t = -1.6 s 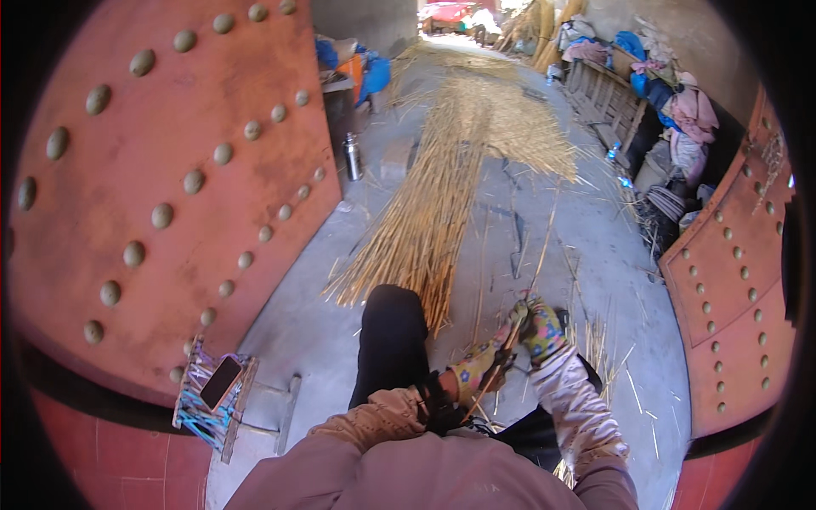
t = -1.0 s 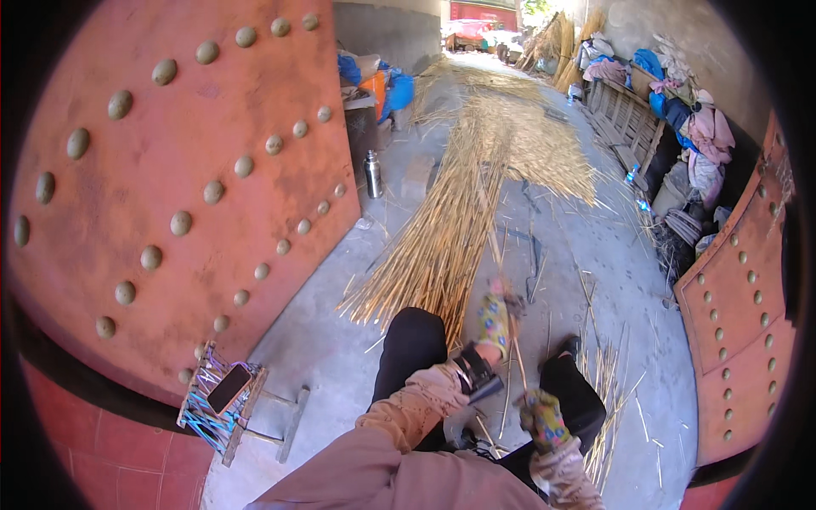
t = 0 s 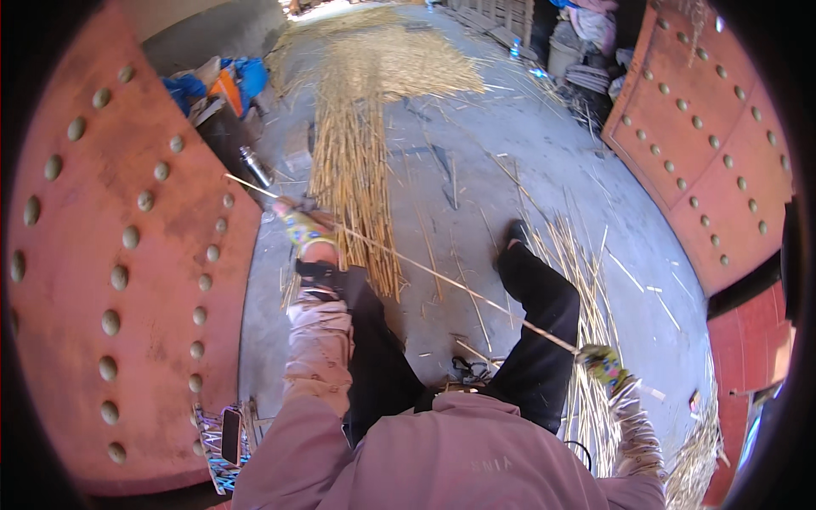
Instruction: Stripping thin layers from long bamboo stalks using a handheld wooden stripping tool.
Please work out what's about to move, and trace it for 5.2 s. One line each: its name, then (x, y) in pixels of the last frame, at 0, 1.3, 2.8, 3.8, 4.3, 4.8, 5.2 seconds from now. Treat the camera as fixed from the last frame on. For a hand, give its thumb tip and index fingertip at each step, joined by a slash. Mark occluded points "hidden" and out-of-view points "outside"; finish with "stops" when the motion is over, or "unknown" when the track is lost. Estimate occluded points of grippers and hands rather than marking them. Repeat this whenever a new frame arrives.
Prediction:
wooden stripping tool: (306, 213) (346, 226) (427, 337) (438, 361) (433, 348) (440, 256) (468, 202)
thin bamboo stalk: hidden (522, 194) (432, 193) (430, 212) (421, 230) (418, 193) (450, 172)
left hand: (276, 203)/(303, 203) (342, 209)/(346, 216) (413, 312)/(429, 316) (421, 324)/(439, 348) (419, 317)/(433, 343) (419, 242)/(435, 253) (437, 182)/(457, 199)
right hand: (584, 361)/(580, 360) (562, 237)/(560, 228) (429, 193)/(421, 204) (435, 224)/(432, 235) (427, 245)/(426, 254) (466, 216)/(456, 215) (525, 303)/(518, 315)

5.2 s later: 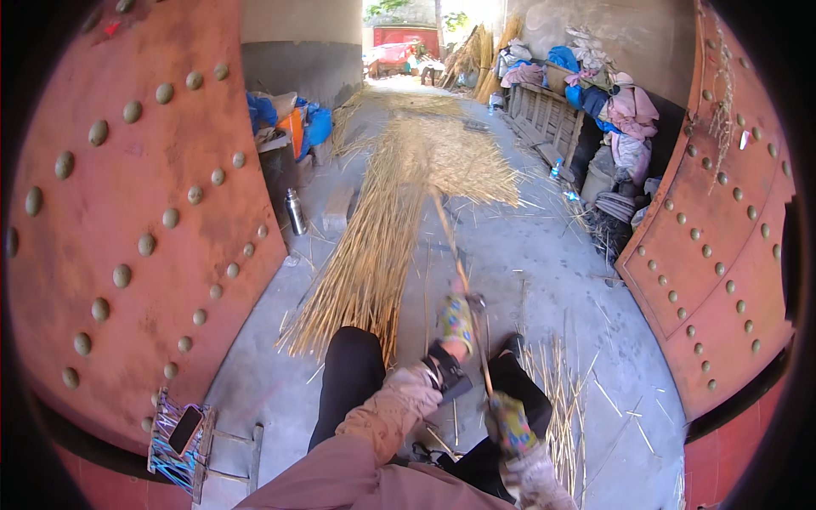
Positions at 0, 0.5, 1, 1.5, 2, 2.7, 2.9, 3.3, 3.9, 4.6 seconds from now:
wooden stripping tool: (469, 303) (492, 329) (441, 310) (439, 317) (466, 352) (461, 328) (492, 367) (386, 275) (330, 272) (332, 303)
thin bamboo stalk: (462, 274) (480, 298) (438, 300) (436, 312) (460, 334) (466, 356) (483, 329) (429, 355) hidden hidden
left hand: (448, 280)/(461, 299) (476, 308)/(489, 318) (429, 298)/(442, 296) (423, 302)/(436, 310) (451, 340)/(460, 346) (434, 316)/(441, 317) (477, 342)/(486, 356) (364, 252)/(387, 267) (316, 256)/(336, 267) (322, 283)/(339, 291)
right hand: (497, 402)/(488, 411) (526, 412)/(515, 420) (532, 500)/(520, 500) (510, 485)/(499, 493) (493, 435)/(482, 442) (486, 484)/(476, 483) (498, 444)/(487, 444) (511, 490)/(501, 487) (606, 423)/(614, 411) (397, 376)/(398, 374)

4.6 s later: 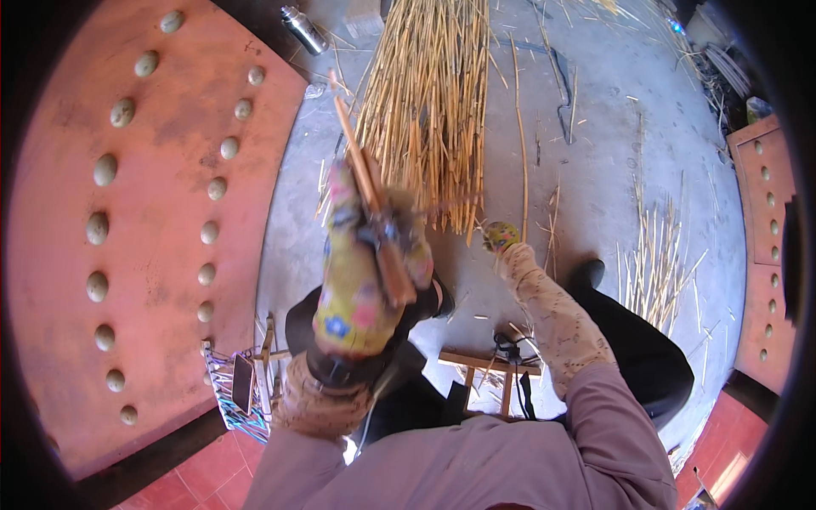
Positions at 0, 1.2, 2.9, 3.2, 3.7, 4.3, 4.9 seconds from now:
wooden stripping tool: (383, 232) (503, 342) (483, 370) (506, 366) (531, 387) (532, 406) (528, 419)
thin bamboo stalk: (483, 140) (531, 224) (519, 214) (557, 187) (619, 188) (640, 208) (664, 198)
left hand: (348, 191)/(395, 194) (498, 320)/(512, 332) (479, 335)/(493, 355) (505, 333)/(511, 351) (542, 349)/(544, 372) (547, 375)/(541, 403) (542, 379)/(540, 409)
right hand: (488, 232)/(489, 227) (540, 249)/(511, 233) (513, 228)/(503, 244) (555, 180)/(549, 196) (606, 172)/(592, 178) (622, 200)/(615, 224) (645, 203)/(633, 239)

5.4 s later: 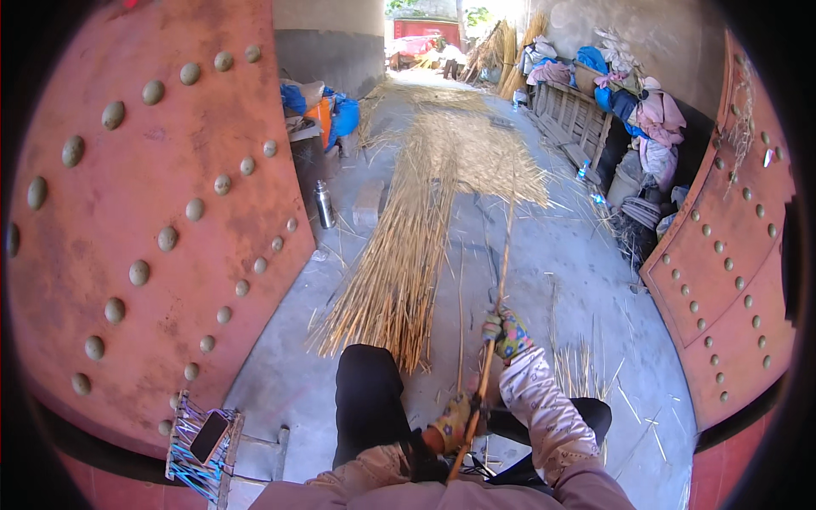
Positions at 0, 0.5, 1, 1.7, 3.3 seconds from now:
wooden stripping tool: (474, 411) (505, 346) (541, 339) (523, 330) (526, 350)
thin bamboo stalk: (501, 287) (501, 267) (538, 310) (520, 308) (543, 396)
left hand: (477, 378)/(484, 401) (495, 323)/(506, 347) (533, 320)/(540, 339) (508, 303)/(520, 321) (529, 334)/(538, 353)
right hand: (507, 307)/(501, 321) (508, 386)/(495, 389) (559, 430)/(552, 438) (548, 422)/(540, 435) (557, 486)/(547, 483)

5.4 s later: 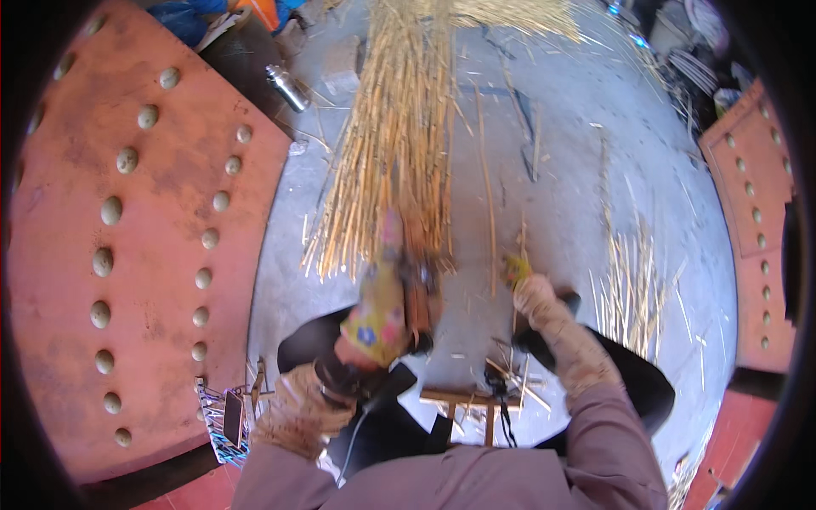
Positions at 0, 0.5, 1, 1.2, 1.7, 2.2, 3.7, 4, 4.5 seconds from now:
wooden stripping tool: (418, 283) (422, 299) (495, 393) (492, 417) (495, 420) (512, 423) (391, 190) (325, 201) (311, 267)
thin bamboo stalk: (488, 191) (463, 176) outside (660, 294) outside outside outside hidden hidden
left hand: (389, 244)/(420, 256) (400, 236)/(436, 270) (506, 349)/(510, 379) (506, 381)/(513, 410) (498, 430)/(500, 411) (528, 425)/(524, 402) (332, 179)/(373, 179) (278, 191)/(304, 199) (277, 245)/(322, 244)
right hand: (517, 273)/(518, 268) (482, 253)/(477, 249) (584, 296)/(555, 280) (677, 218)/(663, 219) (603, 280)/(582, 304) (593, 213)/(574, 226) (601, 452)/(597, 454) (677, 396)/(680, 389) (520, 240)/(520, 225)

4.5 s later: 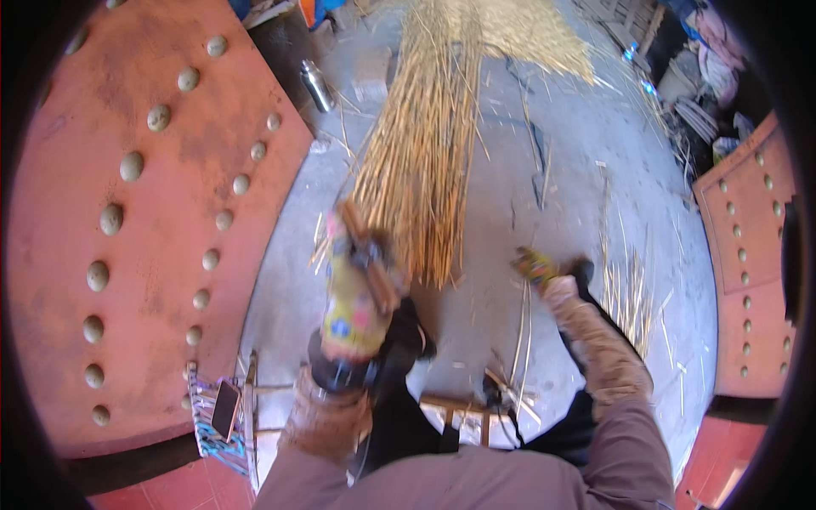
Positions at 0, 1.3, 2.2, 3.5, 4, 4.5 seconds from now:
wooden stripping tool: (369, 258) (332, 281) (457, 305) (488, 418) (527, 373) (580, 329)
thin bamboo stalk: hidden (519, 210) (514, 190) (514, 274) (536, 296) (585, 268)
left hand: (339, 233)/(380, 239) (308, 253)/(345, 261) (445, 260)/(463, 291) (485, 372)/(493, 397) (516, 344)/(531, 375) (557, 301)/(566, 322)
right hand: (515, 263)/(515, 249) (513, 275)/(520, 268) (500, 284)/(487, 264) (508, 229)/(498, 233) (534, 263)/(522, 266) (580, 384)/(565, 392)

